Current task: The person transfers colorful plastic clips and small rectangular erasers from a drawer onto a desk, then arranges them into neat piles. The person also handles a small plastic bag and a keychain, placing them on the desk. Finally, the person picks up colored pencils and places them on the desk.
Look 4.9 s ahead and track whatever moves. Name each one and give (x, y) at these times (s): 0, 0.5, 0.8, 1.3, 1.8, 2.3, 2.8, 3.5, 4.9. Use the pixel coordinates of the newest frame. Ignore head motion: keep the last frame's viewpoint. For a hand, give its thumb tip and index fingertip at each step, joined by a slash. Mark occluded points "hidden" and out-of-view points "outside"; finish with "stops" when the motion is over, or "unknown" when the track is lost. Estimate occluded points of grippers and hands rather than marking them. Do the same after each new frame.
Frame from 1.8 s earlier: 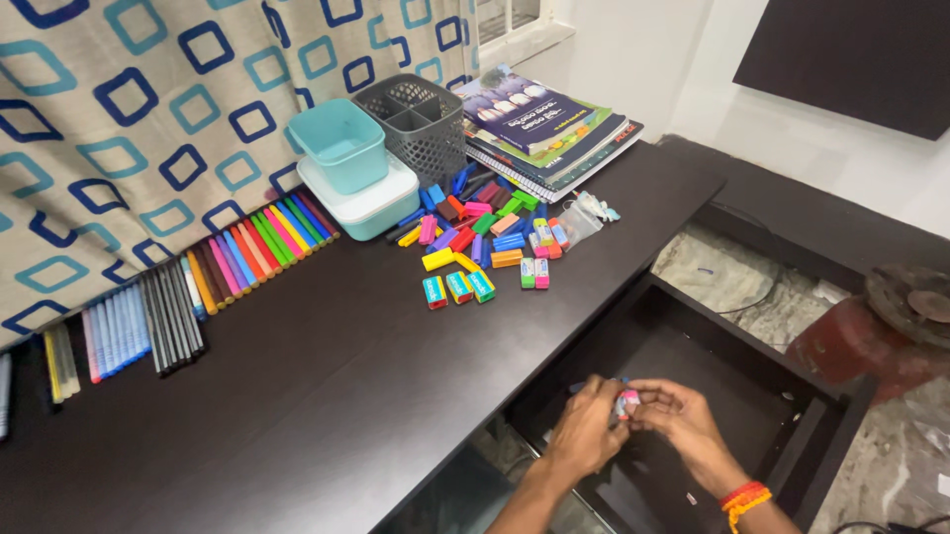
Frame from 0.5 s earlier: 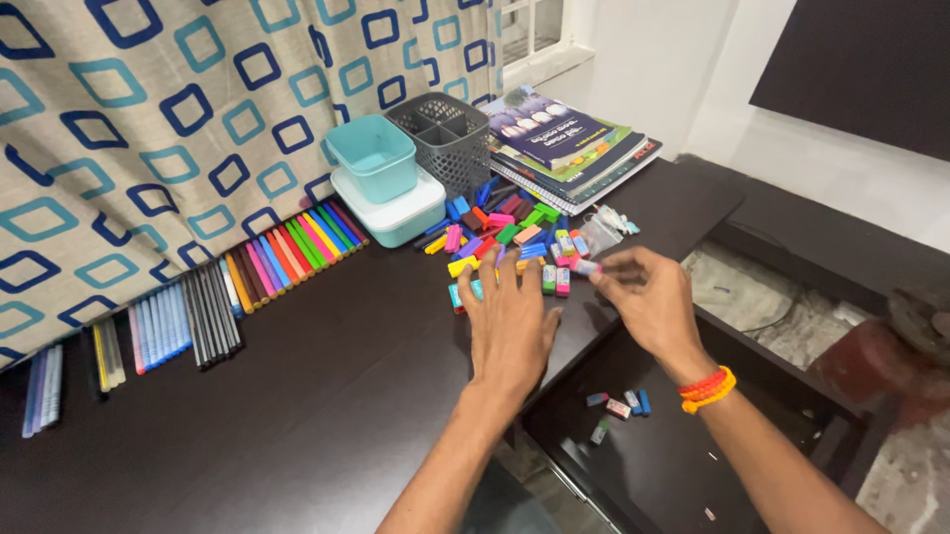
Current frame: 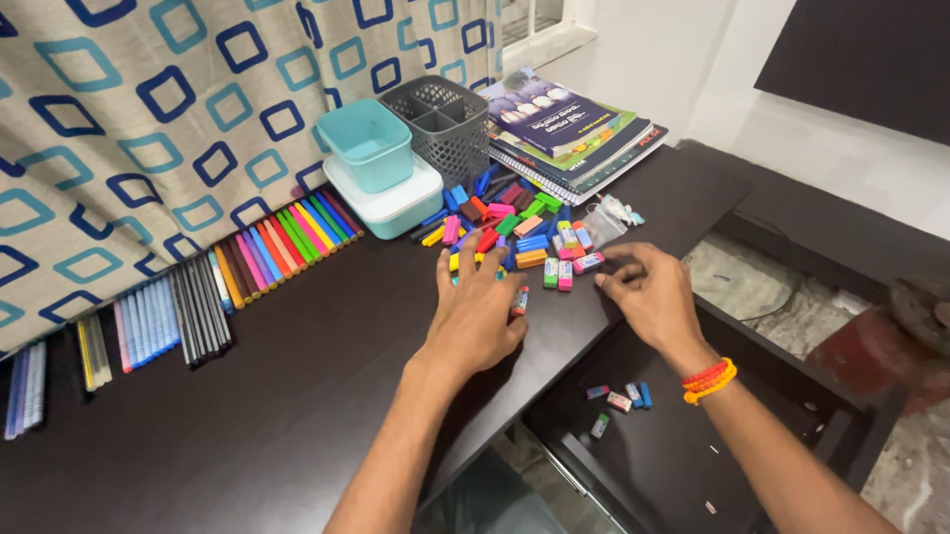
orange eraser in a sleeve: (520, 301) (537, 273) hidden hidden hidden hidden (532, 273) stops
left hand: (518, 325)/(521, 279) (539, 290)/(529, 266) (537, 278)/(531, 257) (539, 276)/(528, 263) (541, 281)/(528, 261) (574, 283)/(565, 266) (642, 376)/(635, 365) (619, 411)/(634, 388) (631, 414)/(638, 384)
right hand: (601, 280)/(607, 259) (595, 275)/(604, 266) (590, 273)/(600, 264) (575, 274)/(584, 262) (575, 274)/(581, 260) (650, 301)/(643, 292) (673, 346)/(664, 337) (653, 391)/(650, 379) (644, 397)/(650, 372)

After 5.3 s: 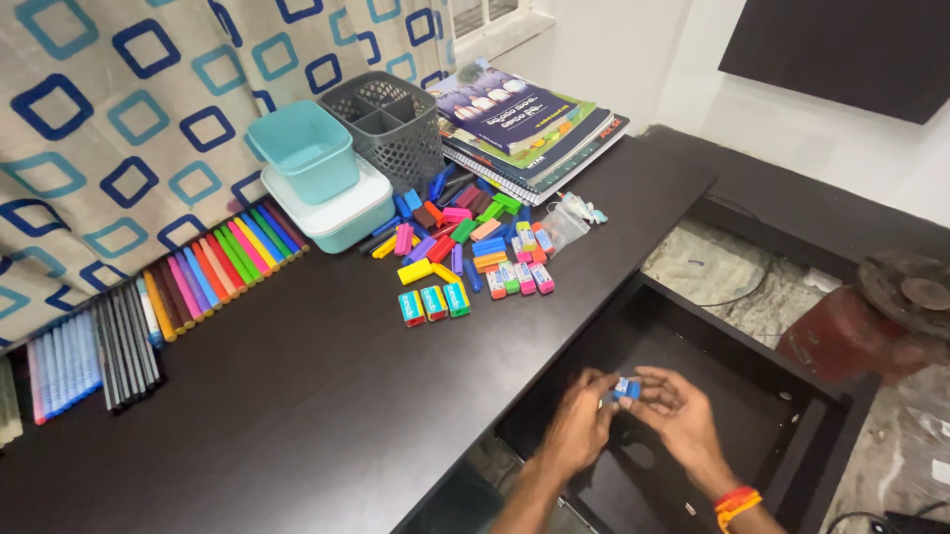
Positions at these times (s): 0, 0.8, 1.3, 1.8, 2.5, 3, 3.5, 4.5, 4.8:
bunch of blue erasers: (626, 389) (654, 361) (606, 313) (502, 260) (492, 251) stops
left hand: (612, 406)/(618, 378) (651, 399)/(647, 346) (606, 364)/(589, 310) (496, 301)/(477, 243) (493, 304)/(499, 262) (496, 307)/(495, 272) (515, 313)/(520, 263) (573, 448)/(584, 414) (567, 449)/(577, 422)
right hand: (628, 402)/(634, 372) (668, 381)/(663, 337) (616, 339)/(611, 306) (515, 287)/(514, 249) (513, 283)/(511, 264) (513, 288)/(508, 267) (541, 307)/(544, 274) (598, 411)/(585, 386) (593, 437)/(585, 395)

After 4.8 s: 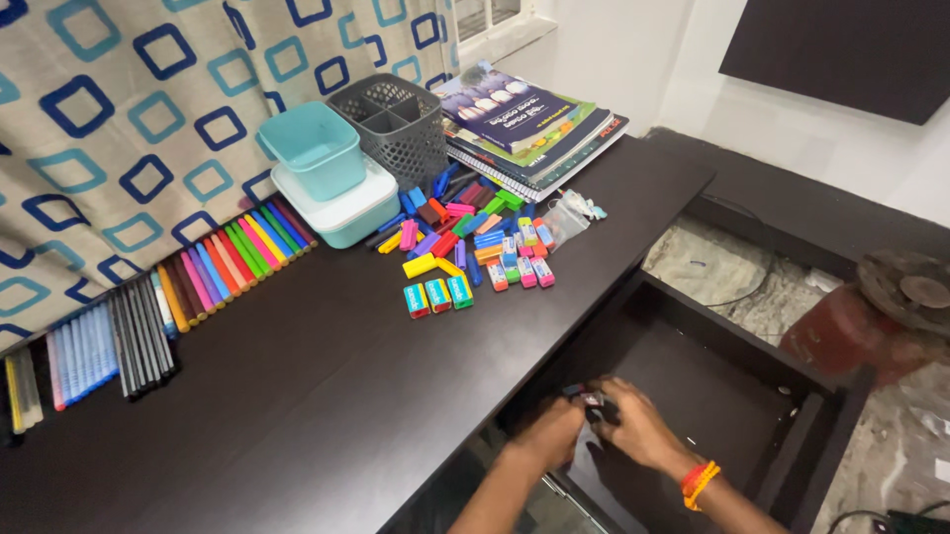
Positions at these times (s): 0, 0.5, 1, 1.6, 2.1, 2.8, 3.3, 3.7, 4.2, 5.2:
bunch of green, pink-blue and white-red erasers: (586, 398) (591, 412) (598, 420) (598, 409) (612, 375) (616, 297) (538, 247) (533, 249) (535, 258) (533, 251)
left hand: (571, 438)/(581, 412) (587, 438)/(584, 412) (571, 418)/(573, 393) (577, 419)/(577, 389) (576, 413)/(574, 388) (611, 357)/(588, 282) (517, 287)/(506, 251) (533, 300)/(514, 242) (534, 301)/(512, 246) (579, 447)/(578, 443)
right hand: (597, 425)/(588, 384) (591, 441)/(580, 384) (593, 433)/(596, 406) (596, 423)/(594, 403) (612, 392)/(610, 365) (625, 315)/(617, 279) (540, 262)/(544, 240) (546, 253)/(553, 233) (534, 263)/(537, 243) (589, 493)/(585, 474)

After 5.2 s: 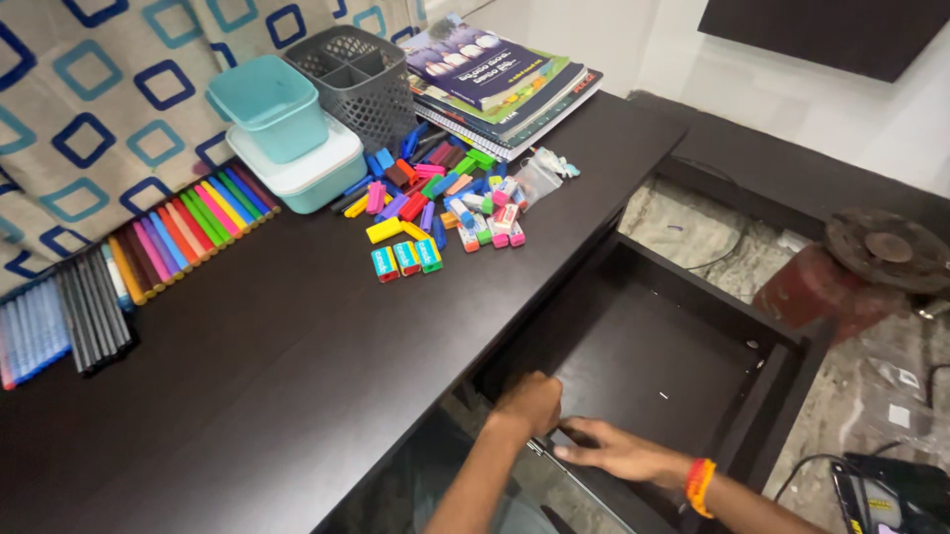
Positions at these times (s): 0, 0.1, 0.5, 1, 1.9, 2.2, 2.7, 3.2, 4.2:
dark wooden drawer: (653, 371) (653, 371) (653, 371) (653, 371) (653, 371) (653, 371) (643, 370) (612, 356) (580, 298)
left hand: (550, 405)/(550, 402) (551, 406)/(548, 401) (555, 424)/(553, 412) (576, 412)/(562, 357) (573, 413)/(564, 356) (572, 404)/(559, 365) (562, 384)/(556, 362) (564, 377)/(551, 371) (547, 378)/(512, 335)
right hand: (560, 447)/(557, 431) (583, 451)/(583, 443) (653, 491)/(660, 486) (635, 385)/(641, 338) (571, 353)/(565, 308) (594, 389)/(590, 361) (747, 410)/(788, 389) (715, 376)/(736, 354) (586, 294)/(614, 281)

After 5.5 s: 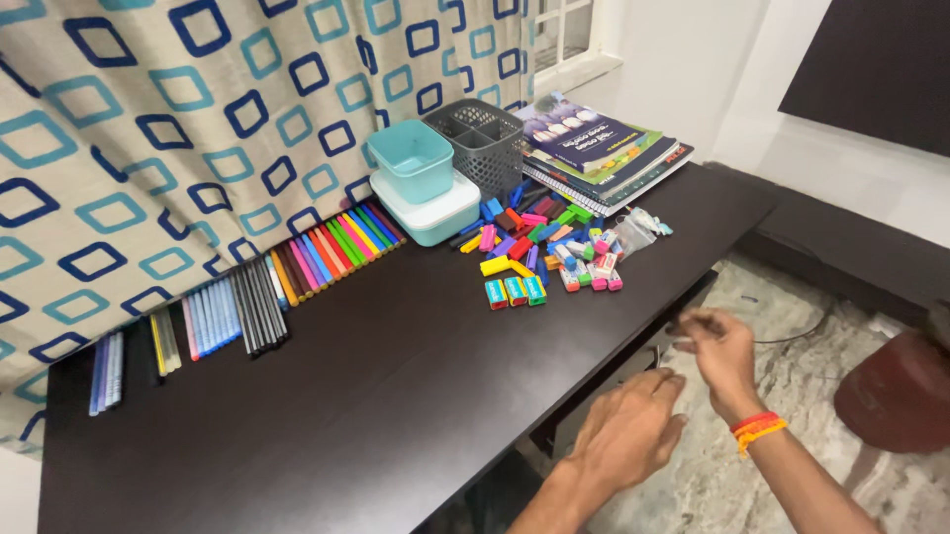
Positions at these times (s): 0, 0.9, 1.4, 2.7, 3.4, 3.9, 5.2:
yellow marker cap: (496, 266) (496, 266) (496, 266) (496, 266) (496, 266) (496, 266) (395, 311)
pile of colorful plastic caps: (522, 223) (522, 223) (517, 223) (479, 250) (464, 253) (465, 245) (465, 245)
left hand: (679, 424)/(678, 383) (386, 345)/(384, 321) (398, 342)/(389, 313) (401, 331)/(383, 307) (403, 332)/(385, 309) (403, 334)/(386, 309) (359, 316)/(355, 304)
right hand: (687, 322)/(681, 315) (550, 261)/(570, 224) (529, 235)/(576, 194) (442, 280)/(477, 223) (484, 311)/(471, 253) (487, 332)/(479, 264) (370, 286)/(371, 278)

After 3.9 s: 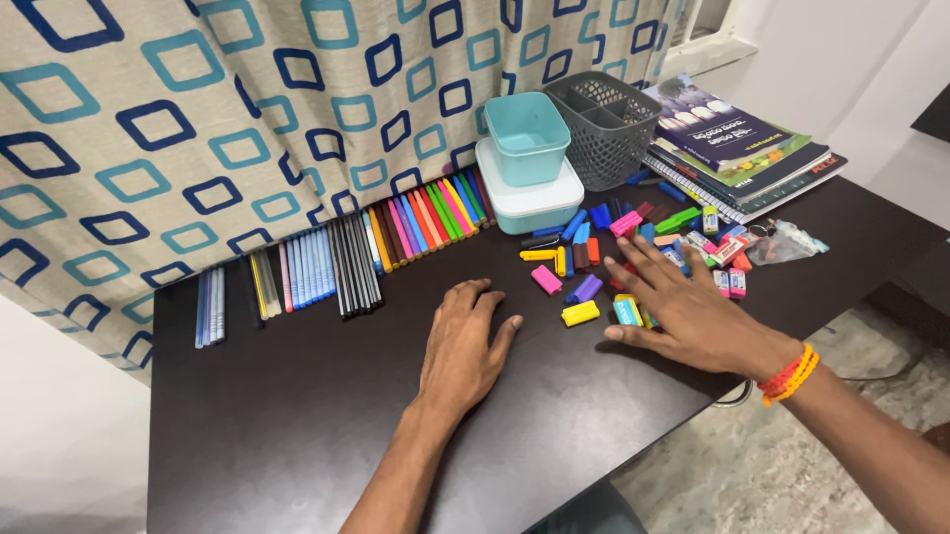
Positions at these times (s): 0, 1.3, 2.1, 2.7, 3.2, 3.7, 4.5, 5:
yellow marker cap: (580, 313) (476, 290) (432, 274) (409, 264) (362, 254) (329, 252) (360, 253) (383, 268)
yellow marker pen: (457, 205) (457, 205) (457, 205) (463, 211) (433, 232) (434, 236) (442, 231) (457, 235)
left hand: (516, 322)/(498, 292) (476, 297)/(470, 283) (433, 274)/(427, 273) (407, 266)/(399, 251) (361, 253)/(358, 248) (336, 249)/(345, 249) (362, 256)/(373, 248) (395, 270)/(398, 259)
right hand: (611, 337)/(610, 261) (488, 265)/(487, 256) (474, 257)/(478, 241) (476, 243)/(479, 236) (440, 264)/(447, 255) (462, 234)/(452, 232) (470, 224)/(462, 225) (466, 231)/(462, 226)

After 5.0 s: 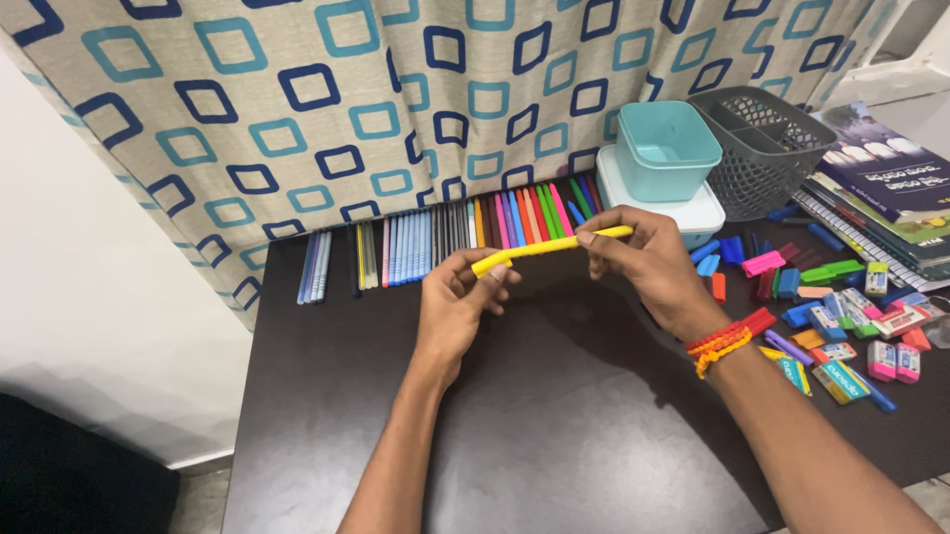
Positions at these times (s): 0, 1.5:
yellow marker cap: (491, 264) (499, 281)
yellow marker pen: (567, 242) (555, 264)
left hand: (503, 269)/(506, 257) (510, 286)/(515, 274)
right hand: (586, 241)/(580, 235) (565, 262)/(556, 263)

